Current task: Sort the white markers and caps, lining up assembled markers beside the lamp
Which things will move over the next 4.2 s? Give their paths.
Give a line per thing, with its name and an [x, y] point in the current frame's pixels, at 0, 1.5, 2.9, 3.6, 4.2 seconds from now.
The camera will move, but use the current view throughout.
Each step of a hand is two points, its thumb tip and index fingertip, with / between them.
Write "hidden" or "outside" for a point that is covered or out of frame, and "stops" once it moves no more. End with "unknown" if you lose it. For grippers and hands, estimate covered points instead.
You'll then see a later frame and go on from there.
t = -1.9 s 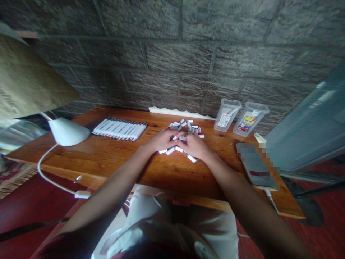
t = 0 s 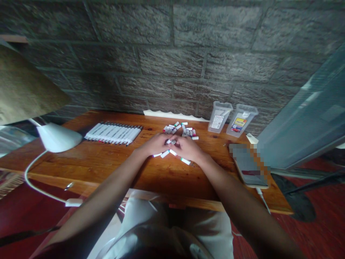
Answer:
white marker with grey tip: [174, 142] [174, 142] [181, 135] [187, 130] [189, 129]
left hand: [172, 146]/[175, 144] [173, 146]/[174, 145] [174, 140]/[175, 139] [175, 138]/[175, 137] [176, 140]/[176, 138]
right hand: [170, 145]/[169, 143] [170, 145]/[169, 143] [173, 136]/[171, 138] [177, 131]/[178, 140] [180, 128]/[179, 135]

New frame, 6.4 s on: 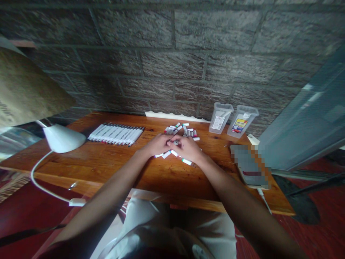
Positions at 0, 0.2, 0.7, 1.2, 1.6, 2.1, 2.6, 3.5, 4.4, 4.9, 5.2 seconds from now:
white marker with grey tip: [176, 142] [176, 143] [177, 146] [177, 145] [177, 146] [177, 145] [185, 136] [190, 133] [186, 136] [181, 144] [181, 144]
right hand: [169, 144]/[170, 143] [170, 144]/[170, 144] [170, 147]/[170, 144] [170, 148]/[171, 144] [170, 148]/[171, 144] [170, 148]/[170, 144] [175, 136]/[174, 140] [180, 129]/[181, 140] [177, 134]/[179, 142] [173, 144]/[172, 144] [173, 145]/[172, 144]

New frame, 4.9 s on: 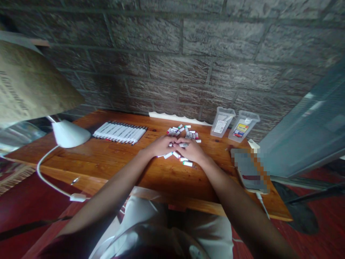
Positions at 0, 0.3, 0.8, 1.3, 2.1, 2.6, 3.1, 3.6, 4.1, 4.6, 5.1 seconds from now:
white marker with grey tip: [183, 145] [183, 146] [191, 136] [201, 133] [199, 131] [199, 133] [196, 134] [188, 138] stops
right hand: [175, 145]/[174, 145] [175, 146]/[174, 145] [183, 133]/[182, 140] [192, 126]/[188, 134] [190, 127]/[186, 134] [190, 127]/[185, 134] [186, 129]/[183, 136] [178, 136]/[180, 145] [178, 137]/[180, 145] [178, 137]/[180, 146] [177, 139]/[177, 146]

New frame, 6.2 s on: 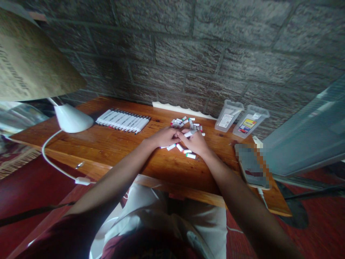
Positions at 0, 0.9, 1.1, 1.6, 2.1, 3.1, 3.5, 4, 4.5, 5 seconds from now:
white marker with grey tip: [188, 134] [188, 138] [187, 140] [186, 142] stops
right hand: [178, 133]/[178, 138] [178, 137]/[176, 139] [177, 139]/[175, 140] stops

